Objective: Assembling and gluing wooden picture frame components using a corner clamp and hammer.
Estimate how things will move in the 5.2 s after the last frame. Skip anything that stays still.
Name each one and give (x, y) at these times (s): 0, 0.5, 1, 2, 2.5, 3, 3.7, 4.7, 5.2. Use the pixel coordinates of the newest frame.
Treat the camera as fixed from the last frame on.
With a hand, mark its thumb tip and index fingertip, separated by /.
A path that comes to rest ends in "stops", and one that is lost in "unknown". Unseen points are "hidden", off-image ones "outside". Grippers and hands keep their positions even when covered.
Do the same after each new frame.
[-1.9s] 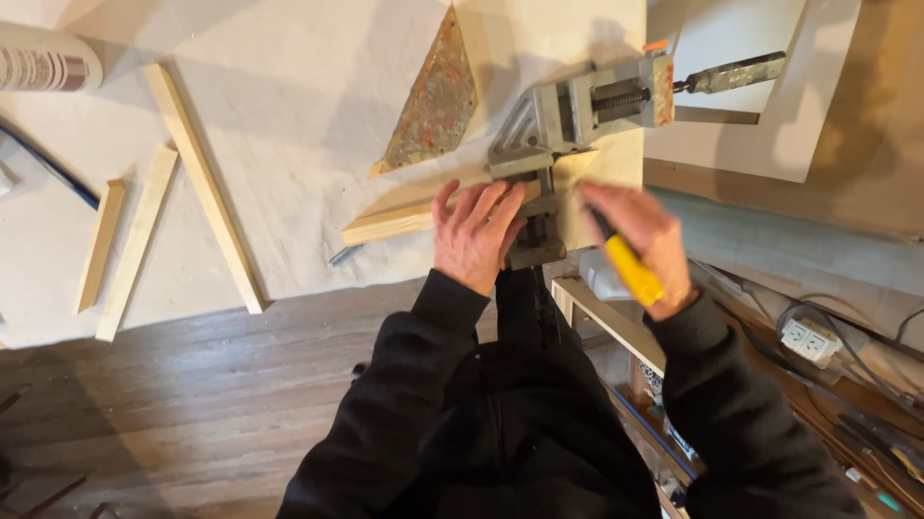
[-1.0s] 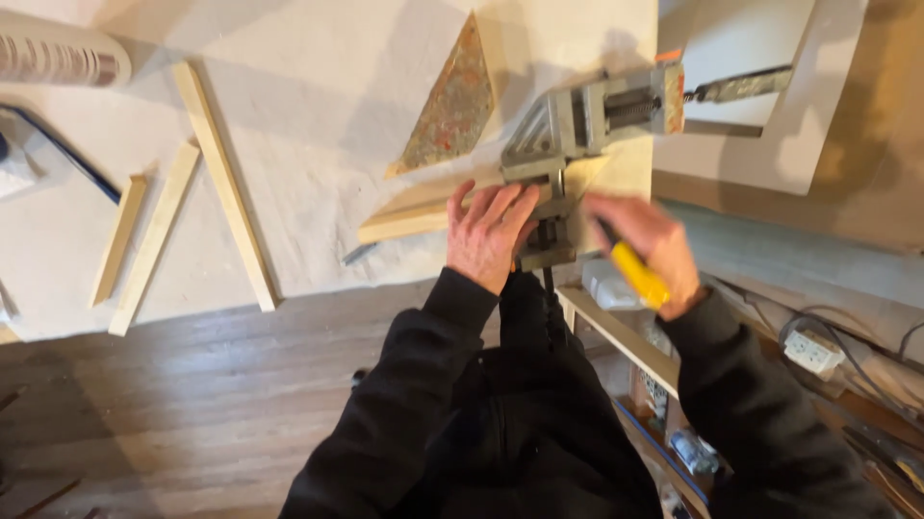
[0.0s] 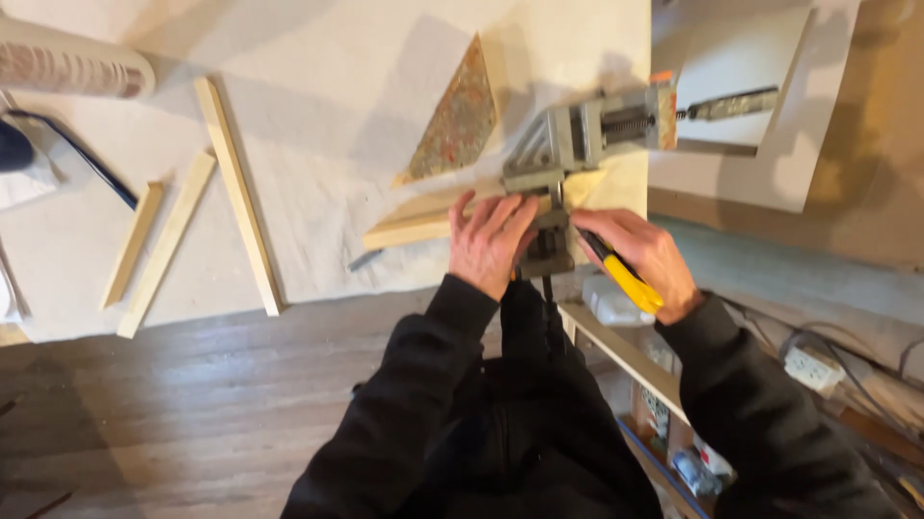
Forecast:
yellow and black utility knife: (616, 268) (683, 251) (524, 308) (270, 256) (247, 226) stops
long wooden frame strip: (167, 244) (167, 244) (167, 244) (190, 272) (148, 383) (122, 346) (176, 317) (165, 370) (150, 371)
short wooden frame strip: (133, 244) (133, 244) (133, 244) (133, 244) (151, 264) (176, 306) (217, 306) (218, 336) (203, 340)
left hand: (529, 233)/(535, 198) (537, 244)/(533, 198) (452, 345)/(468, 350) (198, 277)/(184, 255) (176, 407)/(187, 387) (171, 379)/(119, 355) (241, 374)/(128, 341) (244, 352)/(142, 331) (245, 355)/(141, 333)
right hand: (600, 229)/(591, 203) (631, 248)/(622, 226) (534, 286)/(510, 293) (301, 228)/(274, 212) (162, 276)/(145, 268) (188, 347)/(185, 320) (220, 352)/(217, 315) (208, 310)/(211, 262) (185, 325)/(198, 278)

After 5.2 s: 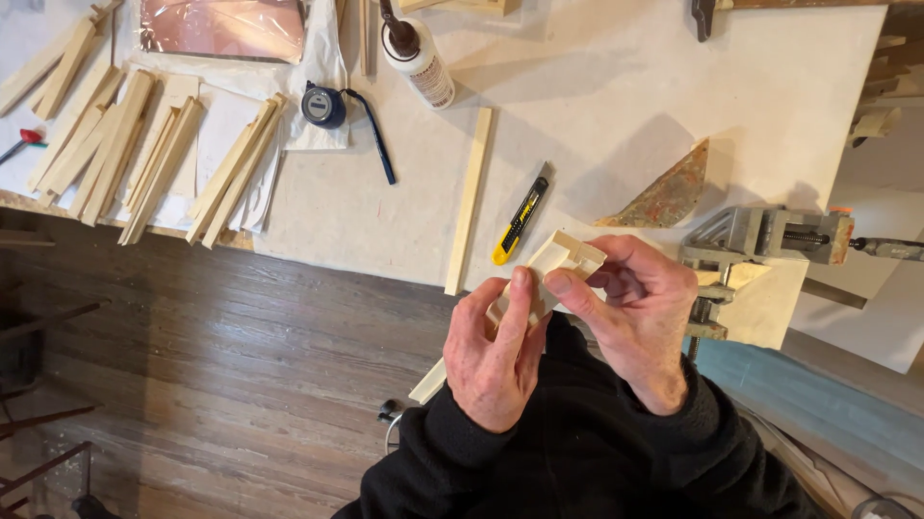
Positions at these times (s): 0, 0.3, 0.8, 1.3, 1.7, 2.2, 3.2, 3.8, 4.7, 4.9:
long wooden frame strip: (508, 303) (508, 305) (507, 304) (508, 307) (506, 311) (407, 353) (366, 378) (407, 400) (448, 395) (448, 395)
short wooden frame strip: (549, 294) (547, 297) (544, 297) (542, 298) (540, 306) (445, 324) (410, 340) (451, 379) (495, 391) (495, 390)
white glue bottle: (419, 62) (419, 62) (419, 62) (419, 62) (419, 62) (419, 62) hidden (718, 244) (720, 263) (722, 257)
left hand: (541, 319)/(525, 272) (539, 319)/(525, 271) (538, 318)/(523, 273) (543, 318)/(515, 268) (541, 317)/(513, 275) (461, 331)/(427, 299) (418, 351)/(392, 314) (470, 373)/(450, 331) (518, 399)/(508, 346) (517, 400)/(509, 346)
right hand: (559, 278)/(571, 247) (559, 277)/(571, 245) (554, 277)/(567, 250) (553, 279)/(563, 254) (559, 277)/(566, 254) (534, 171)/(474, 202) (645, 135)/(667, 101) (770, 229)/(761, 159) (786, 259)/(761, 184) (790, 257)/(763, 181)

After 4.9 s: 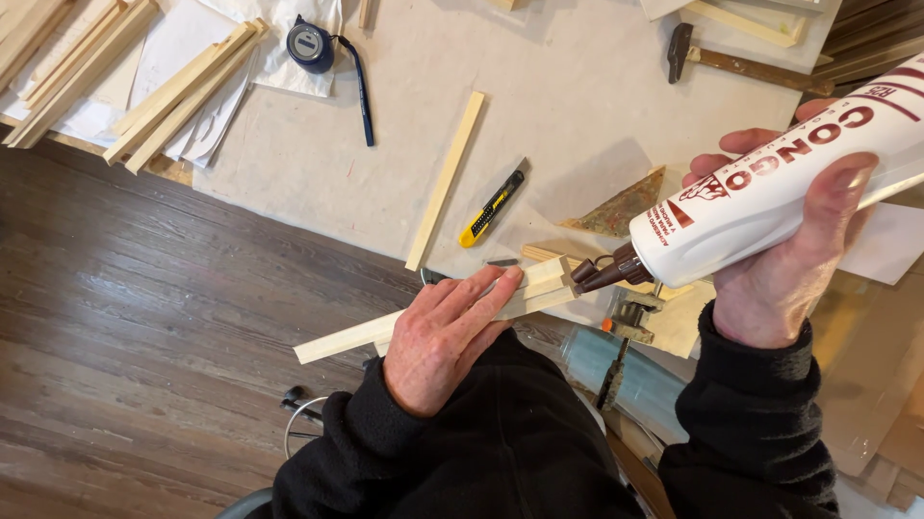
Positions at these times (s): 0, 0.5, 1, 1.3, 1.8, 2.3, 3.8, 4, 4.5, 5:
long wooden frame strip: (433, 314) (431, 314) (427, 317) (422, 318) (379, 334) (353, 335) (590, 350) stops
short wooden frame strip: (484, 317) (481, 317) (478, 319) (473, 322) (431, 326) (401, 325) (633, 374) stops
white glue bottle: (780, 180) (772, 180) (760, 165) (751, 139) (612, 31) outside (685, 43) stops
left hand: (504, 330)/(513, 268) (503, 330)/(512, 268) (502, 333)/(511, 270) (496, 334)/(506, 271) (457, 332)/(452, 275) (428, 331)/(414, 271) (631, 399)/(665, 331) (632, 399)/(665, 330) (629, 399)/(662, 328) (626, 395)/(658, 326)
right hand: (841, 188)/(801, 131) (827, 185)/(794, 127) (814, 171)/(783, 116) (800, 132)/(777, 75) (589, 63)/(572, 10) (528, 29)/(526, 19) (770, 368)/(738, 334) (767, 366)/(734, 335) (771, 369)/(740, 336) (812, 398)/(766, 377)

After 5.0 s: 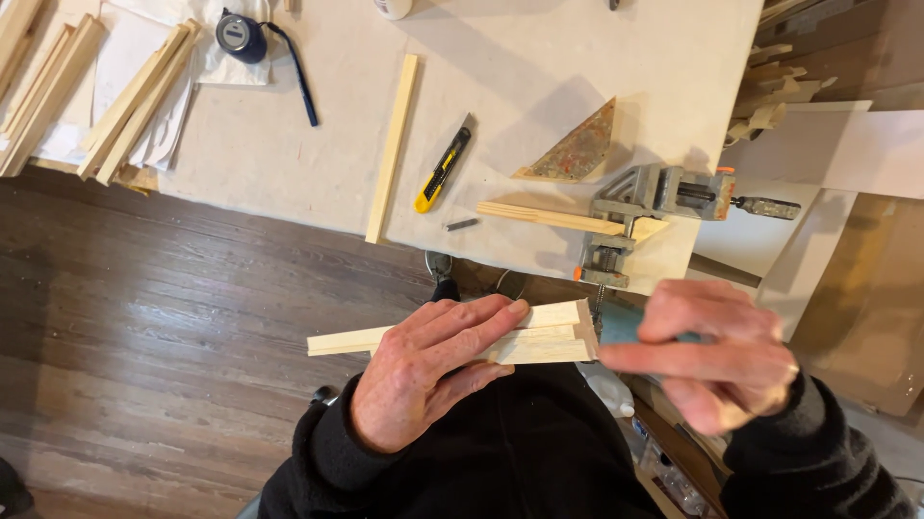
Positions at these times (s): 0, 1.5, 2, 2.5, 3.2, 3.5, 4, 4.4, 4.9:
long wooden frame strip: (445, 332) (440, 329) (443, 330) (444, 328) (446, 330) (450, 325) (451, 331) (427, 329) (433, 356)
short wooden frame strip: (492, 353) (490, 346) (493, 349) (493, 349) (495, 349) (497, 347) (500, 352) (475, 336) (487, 365)
left hand: (498, 376)/(515, 303) (498, 372)/(515, 296) (499, 374)/(517, 298) (499, 373)/(517, 298) (504, 373)/(521, 299) (503, 373)/(522, 299) (505, 376)/(524, 303) (481, 359)/(490, 295) (497, 375)/(522, 327)
right hand: (665, 364)/(619, 346) (663, 364)/(623, 335) (654, 369)/(620, 335) (655, 356)/(614, 327) (642, 344)/(604, 312) (660, 365)/(622, 333) (668, 376)/(627, 343) (597, 339)/(563, 338) (497, 336)/(487, 313)

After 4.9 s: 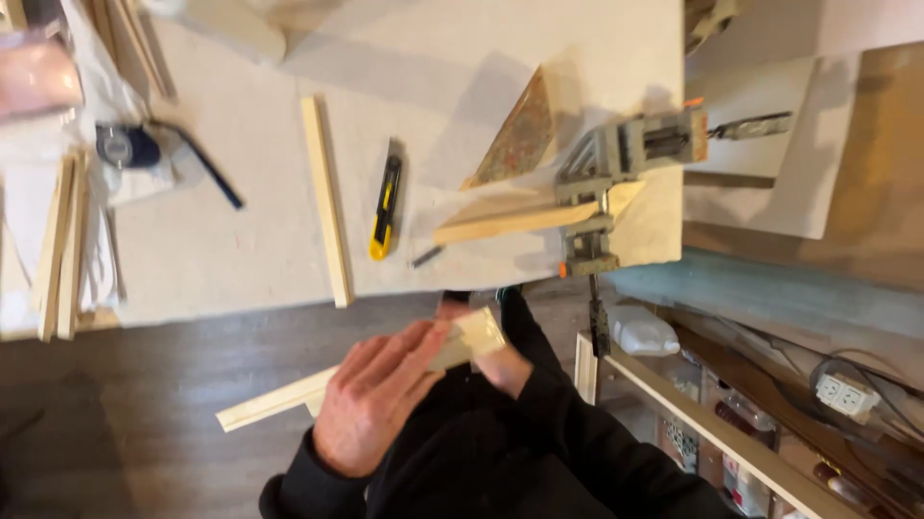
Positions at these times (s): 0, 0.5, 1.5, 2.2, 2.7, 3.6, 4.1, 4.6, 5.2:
long wooden frame strip: (357, 378) (470, 247) (618, 86) (621, 81) (626, 80) (609, 79) (634, 62) (655, 75) (655, 75)
short wooden frame strip: (419, 366) (511, 293) (564, 191) (611, 150) stops
mottled triangular plate: (517, 140) (517, 140) (517, 140) (517, 140) (548, 166) (566, 172) (578, 163) (568, 180) (565, 174)
thick mitered wooden block: (517, 223) (517, 223) (517, 223) (517, 223) (517, 223) (517, 223) (517, 223) (527, 221) (556, 204)
left hand: (435, 372)/(436, 318) (579, 347)/(603, 324) (554, 239)/(542, 219) (547, 214)/(543, 188) (539, 167)/(543, 133) (562, 169)/(566, 132) (569, 176)/(559, 129) (478, 240)/(497, 210) (525, 234)/(546, 214)
right hand: (469, 325)/(454, 306) (518, 263)/(488, 218) (599, 74)/(617, 17) (604, 85)/(634, 31) (614, 91)/(631, 41) (597, 92)/(610, 47) (617, 83)/(629, 39) (600, 175)/(578, 133) (596, 169)/(576, 126)

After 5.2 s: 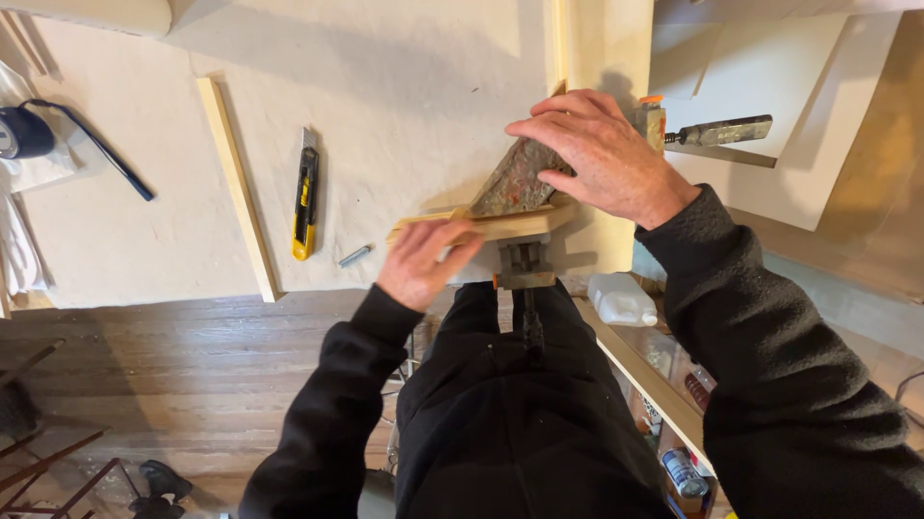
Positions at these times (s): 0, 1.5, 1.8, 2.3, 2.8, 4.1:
long wooden frame strip: (560, 75) (560, 75) (560, 75) (560, 75) (560, 75) (573, 99)
mottled triangular plate: (517, 176) (536, 151) (540, 146) (541, 151) (542, 146) (543, 176)
thick mitered wooden block: (481, 226) (511, 220) (514, 217) (515, 219) (513, 215) (502, 255)
black clamp screw handle: (533, 329) (527, 345) (531, 338) (530, 342) (529, 341) (525, 363)
left hand: (455, 251)/(475, 233) (527, 243)/(537, 236) (529, 242)/(538, 233) (529, 243)/(537, 233) (531, 240)/(538, 230) (549, 278)/(565, 223)
right hand: (538, 183)/(512, 132) (544, 335)/(516, 328) (528, 342)/(533, 325) (541, 326)/(507, 333) (543, 333)/(514, 331) (580, 69)/(598, 49)

